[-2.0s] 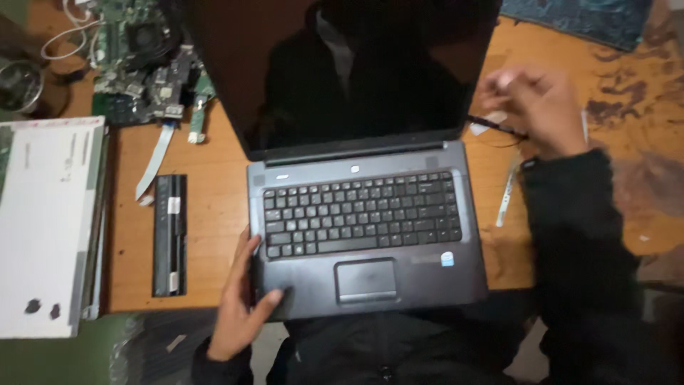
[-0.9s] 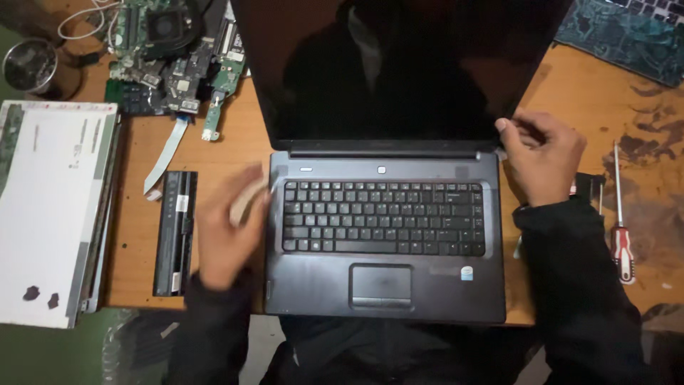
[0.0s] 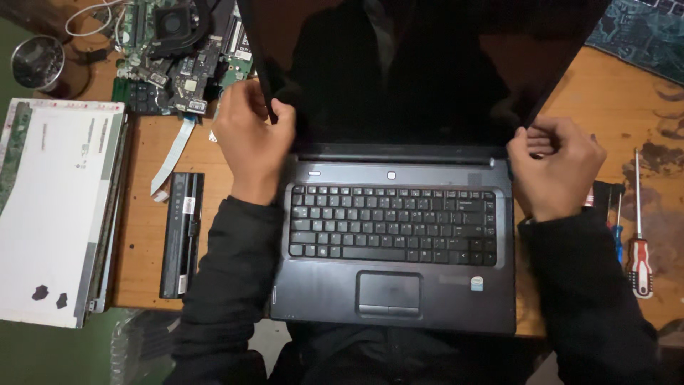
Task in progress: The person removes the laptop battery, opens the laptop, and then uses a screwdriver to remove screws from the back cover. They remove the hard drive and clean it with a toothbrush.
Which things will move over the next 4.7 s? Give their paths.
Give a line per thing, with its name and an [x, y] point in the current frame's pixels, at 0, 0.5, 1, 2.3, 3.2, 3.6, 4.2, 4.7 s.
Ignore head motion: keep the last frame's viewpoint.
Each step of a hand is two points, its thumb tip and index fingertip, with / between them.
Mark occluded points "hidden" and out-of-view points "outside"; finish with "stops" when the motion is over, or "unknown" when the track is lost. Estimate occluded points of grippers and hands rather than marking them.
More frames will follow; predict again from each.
left hand: [275, 98]/[261, 89] [276, 100]/[264, 90] [276, 104]/[265, 97] [245, 105]/[220, 96] [246, 105]/[216, 89] [316, 161]/[301, 151] [391, 268]/[402, 232] [400, 297]/[379, 241]
right hand: [525, 130]/[532, 134] [522, 131]/[530, 133] [523, 128]/[531, 123] [529, 145]/[563, 107] [526, 145]/[561, 107] [438, 230]/[450, 209] [408, 285]/[407, 225] [390, 310]/[416, 239]

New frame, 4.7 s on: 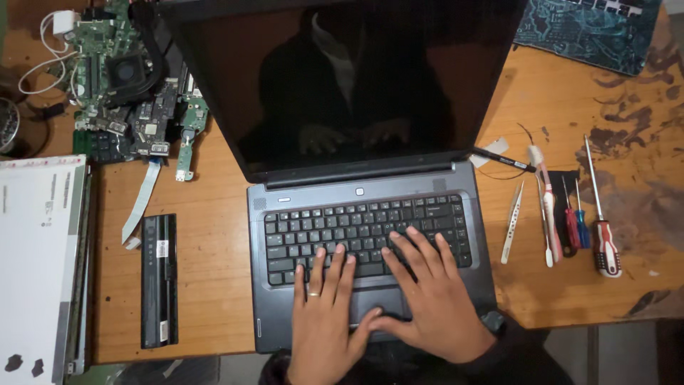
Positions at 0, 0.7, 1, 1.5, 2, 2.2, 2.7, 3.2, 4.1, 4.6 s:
left hand: [379, 311]/[351, 259] [377, 288]/[340, 233] [370, 281]/[351, 247] [367, 280]/[351, 242] [366, 280]/[354, 247] [365, 280]/[355, 246] [364, 281]/[355, 245] [365, 279]/[358, 245] [357, 274]/[355, 242] [361, 269]/[356, 234]
right hand: [370, 326]/[386, 252] [352, 304]/[369, 241] [352, 308]/[366, 245] [353, 311]/[380, 240] [353, 309]/[369, 244] [365, 313]/[370, 244] [362, 317]/[370, 243] [364, 312]/[374, 241] [379, 311]/[387, 239] [375, 308]/[376, 237]

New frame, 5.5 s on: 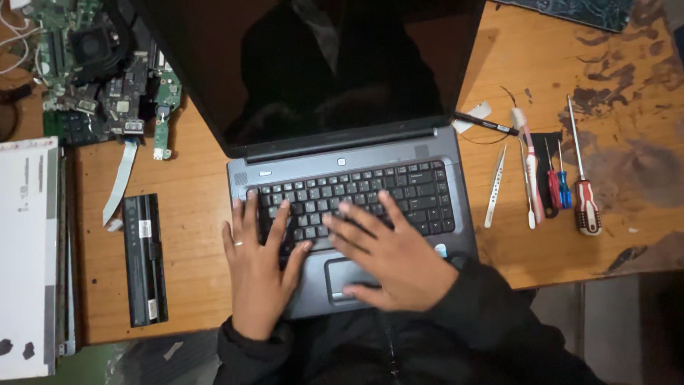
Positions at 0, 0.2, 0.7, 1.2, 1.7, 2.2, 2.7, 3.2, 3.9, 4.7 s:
left hand: [308, 241]/[286, 202] [306, 246]/[268, 205] [309, 247]/[262, 205] [308, 246]/[261, 205] [309, 246]/[267, 209] [309, 245]/[265, 208] [299, 242]/[280, 214] [311, 249]/[300, 216] [314, 250]/[310, 215] [327, 267]/[298, 224]
right hand: [349, 289]/[336, 236] [373, 300]/[388, 221] [400, 262]/[432, 181] [403, 270]/[433, 212] [401, 276]/[424, 210] [401, 255]/[432, 202] [389, 263]/[406, 206] [345, 261]/[332, 223] [344, 273]/[343, 225] [333, 291]/[343, 222]

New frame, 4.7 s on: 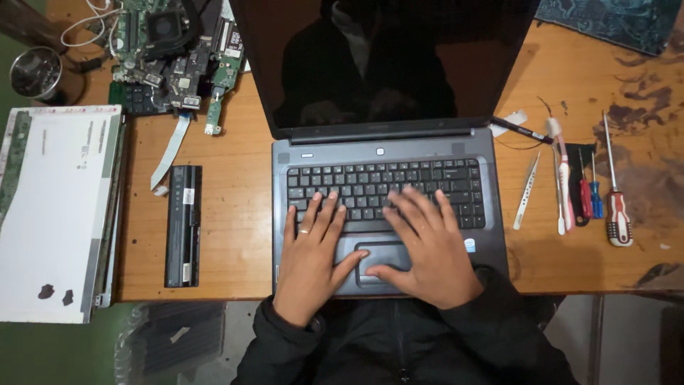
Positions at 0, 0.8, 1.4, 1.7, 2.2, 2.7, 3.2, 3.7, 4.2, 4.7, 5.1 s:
dark grey Compaq laptop: [381, 154] [381, 154] [381, 154] [381, 154] [381, 154] [381, 154] [375, 151] [393, 216] [386, 224] [385, 223] [394, 186]
left hand: [365, 253]/[342, 207] [362, 242]/[340, 200] [363, 243]/[343, 209] [360, 240]/[341, 206] [353, 234]/[335, 198] [357, 227]/[329, 189] [354, 227]/[324, 188] [342, 320]/[330, 289] [307, 312]/[296, 269] [301, 299]/[277, 258] [269, 244]/[231, 192]
right hand: [369, 275]/[386, 211] [381, 246]/[392, 202] [384, 246]/[400, 202] [385, 242]/[403, 197] [380, 242]/[400, 198] [409, 190]/[431, 153] outside [466, 295]/[481, 273] [474, 308]/[484, 258] [489, 303]/[491, 264] [547, 242]/[563, 188]

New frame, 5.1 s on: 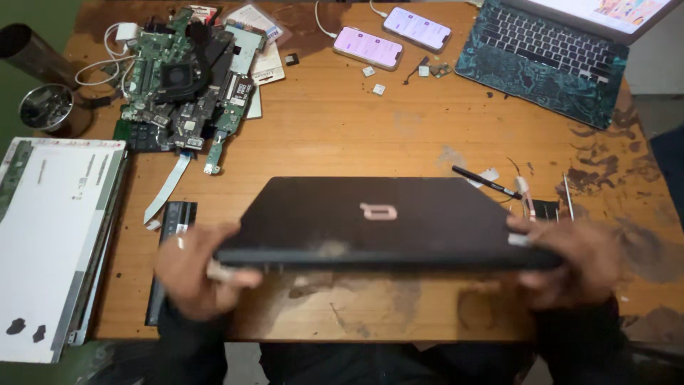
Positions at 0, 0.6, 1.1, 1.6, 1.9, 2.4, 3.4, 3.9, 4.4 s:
dark grey Compaq laptop: [379, 222] [384, 139] [362, 211] [360, 223] [359, 223] [357, 229] [358, 225] stops
large red and white screwdriver: [569, 203] [569, 203] [569, 203] [569, 203] [569, 203] [569, 203] [569, 203] [577, 217] hidden
left hand: [262, 272]/[230, 224] [276, 145]/[277, 118] [259, 177]/[265, 177] [274, 178]/[262, 199] [279, 183]/[254, 204] [250, 172]/[223, 174] [279, 259]/[246, 262] [279, 229]/[249, 242] [330, 145]/[314, 154]
right hand: [516, 279]/[526, 230] [498, 153]/[495, 126] [463, 182]/[447, 176] [446, 192]/[460, 209] [436, 193]/[458, 209] [517, 212]/[546, 213] [561, 213]/[571, 217] [573, 238]/[592, 225] [674, 175]/[654, 168]

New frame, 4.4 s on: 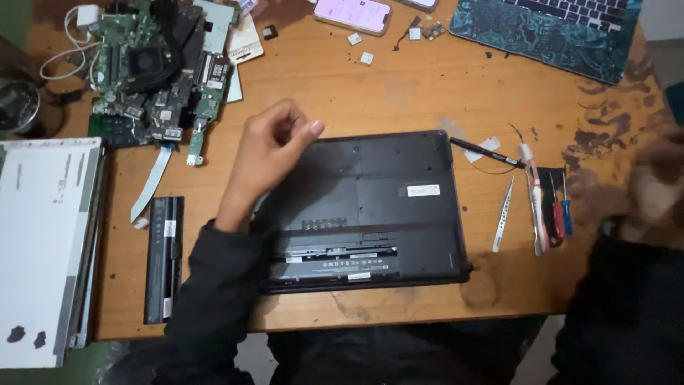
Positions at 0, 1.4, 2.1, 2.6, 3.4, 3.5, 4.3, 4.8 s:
large red and white screwdriver: hidden [369, 110] [361, 113] [370, 117] [353, 126] [353, 117] [298, 107] [290, 111]
left hand: [314, 126]/[297, 138] [350, 166]/[349, 152] [348, 161]/[350, 148] [355, 166]/[349, 152] [351, 164]/[340, 155] [353, 167]/[346, 154] [314, 159]/[315, 153] [304, 165]/[303, 158]
right hand: outside [354, 141]/[357, 127] [351, 142]/[350, 130] [370, 130]/[353, 121] [347, 156]/[344, 143] [348, 148]/[347, 133] [318, 139]/[309, 134] [304, 139]/[293, 140]

